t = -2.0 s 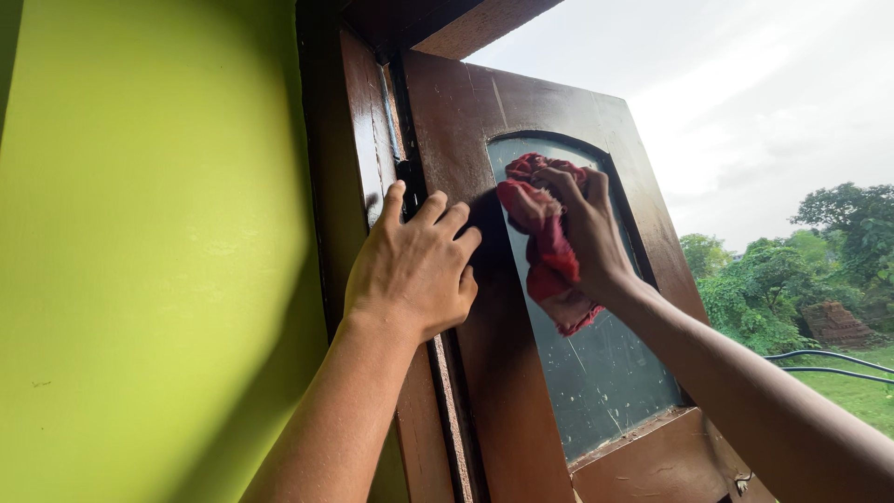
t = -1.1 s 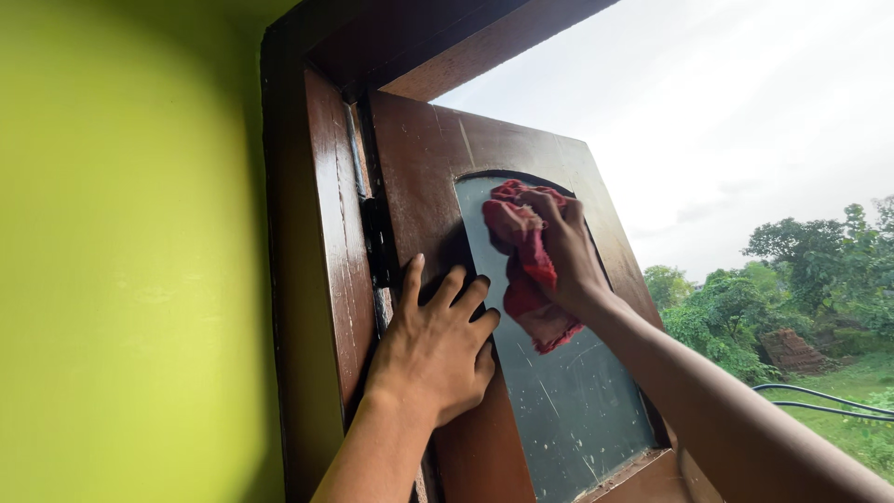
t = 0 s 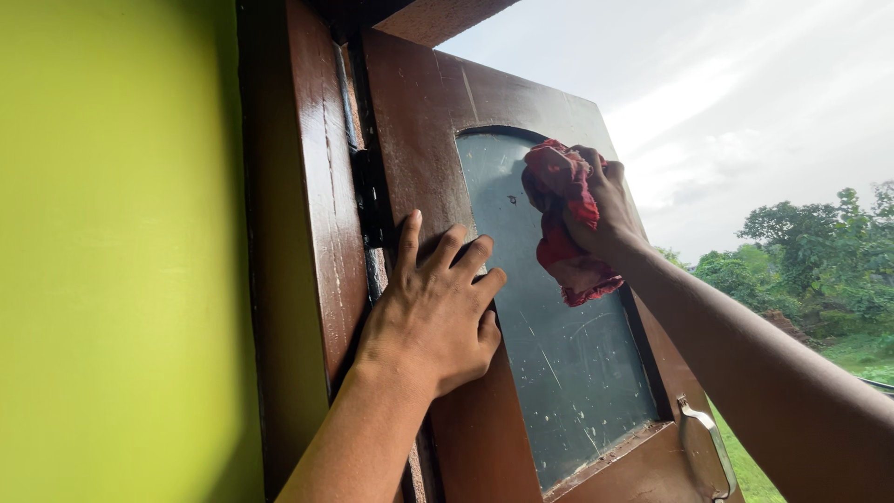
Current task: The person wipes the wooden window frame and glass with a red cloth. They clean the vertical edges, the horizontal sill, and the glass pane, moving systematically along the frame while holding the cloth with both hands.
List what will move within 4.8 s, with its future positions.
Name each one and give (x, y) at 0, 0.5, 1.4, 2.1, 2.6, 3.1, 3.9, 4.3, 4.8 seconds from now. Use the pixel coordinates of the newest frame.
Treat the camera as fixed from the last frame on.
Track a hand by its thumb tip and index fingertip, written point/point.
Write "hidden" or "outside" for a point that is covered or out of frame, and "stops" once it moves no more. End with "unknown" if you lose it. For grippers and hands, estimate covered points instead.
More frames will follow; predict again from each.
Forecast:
red cloth: (566, 217) (509, 225) (537, 221) (591, 230) (528, 214) (582, 232) (567, 277) (590, 292) (561, 313)
left hand: (486, 314)/(491, 269) (480, 320)/(485, 275) (476, 319)/(487, 274) (479, 321)/(486, 275) (477, 323)/(485, 274) (479, 319)/(486, 273) (480, 331)/(487, 282) (478, 331)/(488, 282) (473, 339)/(487, 285)
right hand: (569, 203)/(574, 149) (486, 208)/(502, 150) (528, 179)/(538, 144) (586, 202)/(581, 167) (516, 197)/(511, 142) (580, 219)/(579, 167) (568, 256)/(555, 213) (580, 275)/(592, 222) (555, 322)/(552, 254)

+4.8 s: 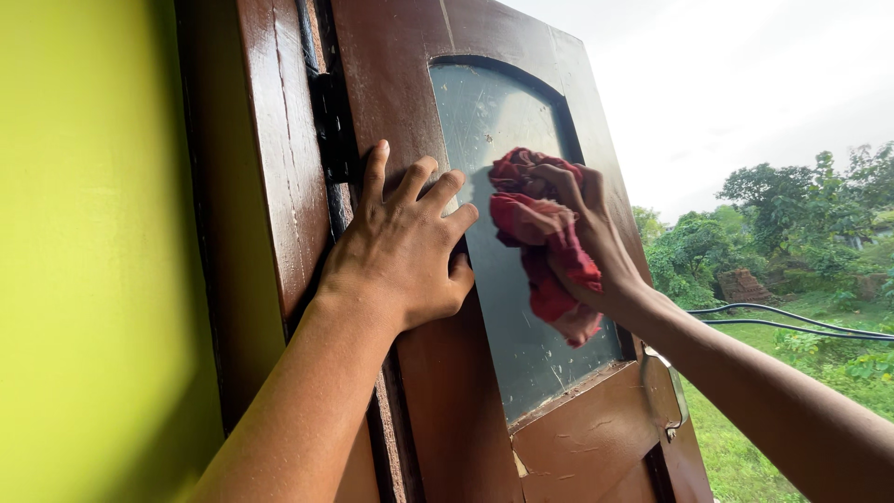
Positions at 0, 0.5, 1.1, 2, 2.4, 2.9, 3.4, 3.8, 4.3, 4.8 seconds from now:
red cloth: (542, 240) (569, 260) (529, 304) (529, 339) (571, 347) (570, 360) (533, 393) (600, 380) (565, 403) (524, 420)
left hand: (453, 261)/(469, 209) (449, 260)/(463, 216) (446, 266)/(451, 227) (453, 295)/(459, 247) (450, 317)/(457, 281) (444, 319)/(453, 279) (445, 332)/(451, 279) stops
right hand: (535, 250)/(537, 179) (560, 241)/(569, 192) (519, 308)/(525, 242) (527, 355)/(523, 293) (550, 356)/(569, 289) (561, 350)/(569, 295) (516, 416)/(524, 340) (585, 377)/(588, 319) (556, 378)/(552, 333) (507, 437)/(507, 358)

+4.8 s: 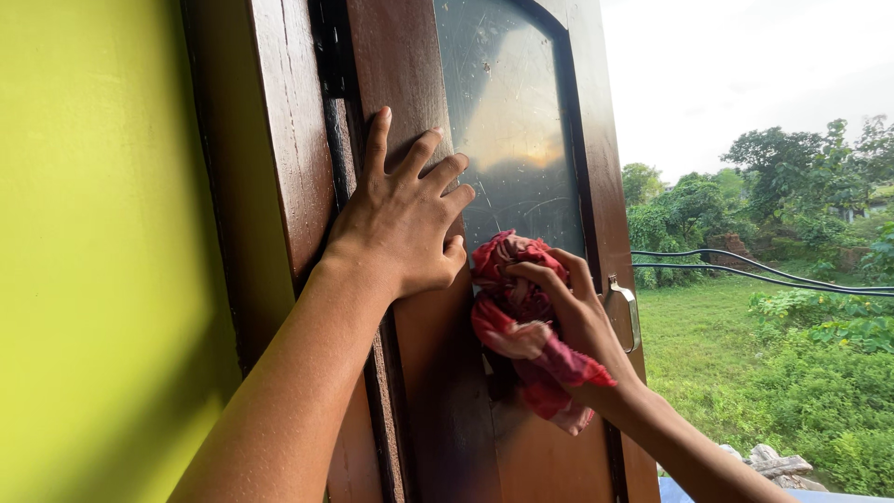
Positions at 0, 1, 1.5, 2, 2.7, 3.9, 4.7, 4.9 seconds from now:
red cloth: (524, 321) (585, 311) (535, 309) (567, 298) (566, 300) (588, 289) (535, 288) (573, 277)
left hand: (449, 239)/(458, 191) (452, 238)/(464, 195) (460, 249)/(466, 202) (462, 251)/(470, 202) (459, 263)/(463, 221) (458, 265)/(463, 234) (448, 255)/(460, 210) (447, 251)/(454, 204)
right hand: (506, 335)/(513, 265) (571, 289)/(584, 246) (522, 301)/(535, 248) (562, 284)/(559, 248) (562, 295)/(553, 251) (576, 268)/(566, 253) (521, 285)/(521, 247) (558, 275)/(549, 245)

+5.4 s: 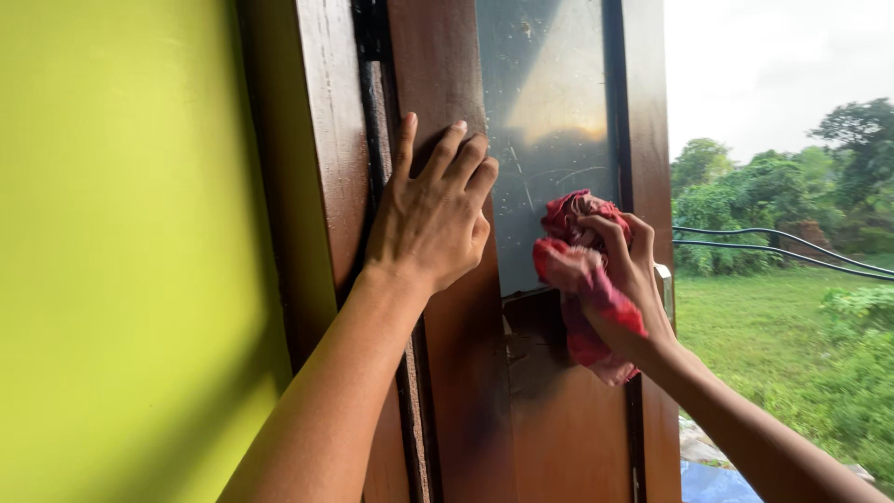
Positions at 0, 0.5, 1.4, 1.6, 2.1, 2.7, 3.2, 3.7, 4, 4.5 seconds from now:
red cloth: (584, 279) (570, 202) (542, 175) (550, 145) (538, 235) (547, 103) (537, 220) (538, 105) (543, 163) (550, 127)
left hand: (477, 209)/(486, 161) (460, 207)/(474, 156) (449, 167)/(468, 113) (443, 159)/(460, 95) (438, 156)/(453, 97) (445, 158)/(455, 94) (438, 151)/(455, 92) (441, 143)/(450, 72) (434, 124)/(448, 70) (446, 105)/(466, 42)
right hand: (579, 265)/(582, 214) (553, 190)/(544, 161) (519, 158)/(562, 79) (528, 118)/(566, 48) (526, 238)/(547, 159) (519, 78)/(553, 8) (519, 213)/(548, 128) (497, 95)/(532, 23) (518, 154)/(556, 75) (512, 112)/(549, 34)

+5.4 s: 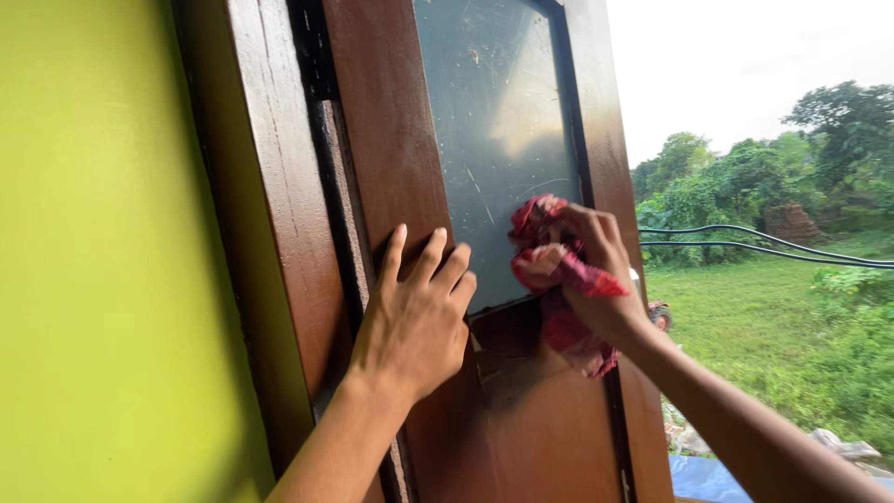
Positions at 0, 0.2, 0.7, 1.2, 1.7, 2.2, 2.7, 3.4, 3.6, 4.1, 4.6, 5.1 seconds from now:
red cloth: (560, 277) (539, 315) (576, 350) (598, 369) (598, 394) (629, 362) (571, 403) (650, 404) (657, 453) (655, 396) (670, 477) (664, 413)
left hand: (459, 317)/(462, 276) (463, 353)/(467, 316) (482, 357)/(481, 293) (487, 358)/(483, 292) (499, 391)/(508, 321) (505, 389)/(510, 326) (495, 371)/(512, 327) (507, 401)/(514, 335) (510, 412)/(520, 349) (537, 501)/(556, 442) (557, 491)/(575, 436) (568, 477)/(583, 430)
right hand: (550, 258)/(560, 208) (538, 310)/(541, 254) (561, 327)/(590, 276) (581, 365)/(606, 307) (590, 363)/(603, 316) (626, 346)/(636, 297) (561, 391)/(579, 328) (660, 387)/(661, 346) (667, 440)/(667, 394) (655, 378)/(661, 356) (666, 452)/(675, 419) (662, 392)/(663, 381)

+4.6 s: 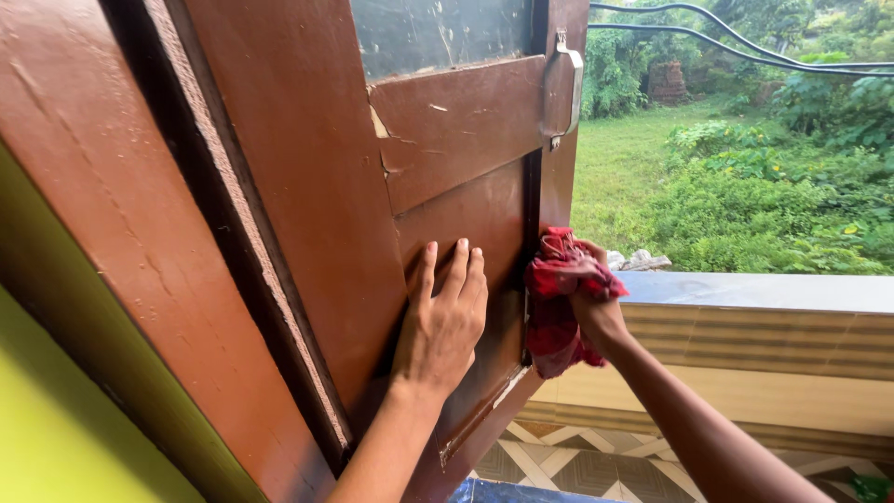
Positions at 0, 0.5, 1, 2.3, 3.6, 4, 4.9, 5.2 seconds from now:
red cloth: (562, 296) (564, 240) (559, 304) (552, 245) (544, 373) (536, 406) (519, 437) (530, 411)
left hand: (454, 315)/(475, 263) (467, 302)/(483, 257) (467, 301)/(481, 256) (472, 295)/(483, 252) (474, 301)/(484, 255) (474, 300)/(484, 256) (472, 308)/(480, 265) (472, 314)/(480, 272)
right hand: (562, 275)/(574, 245) (565, 219)/(567, 210) (554, 281)/(560, 262) (555, 230)/(567, 198) (546, 355)/(554, 331) (544, 402)/(534, 398) (525, 426)/(521, 409) (534, 398)/(517, 395)

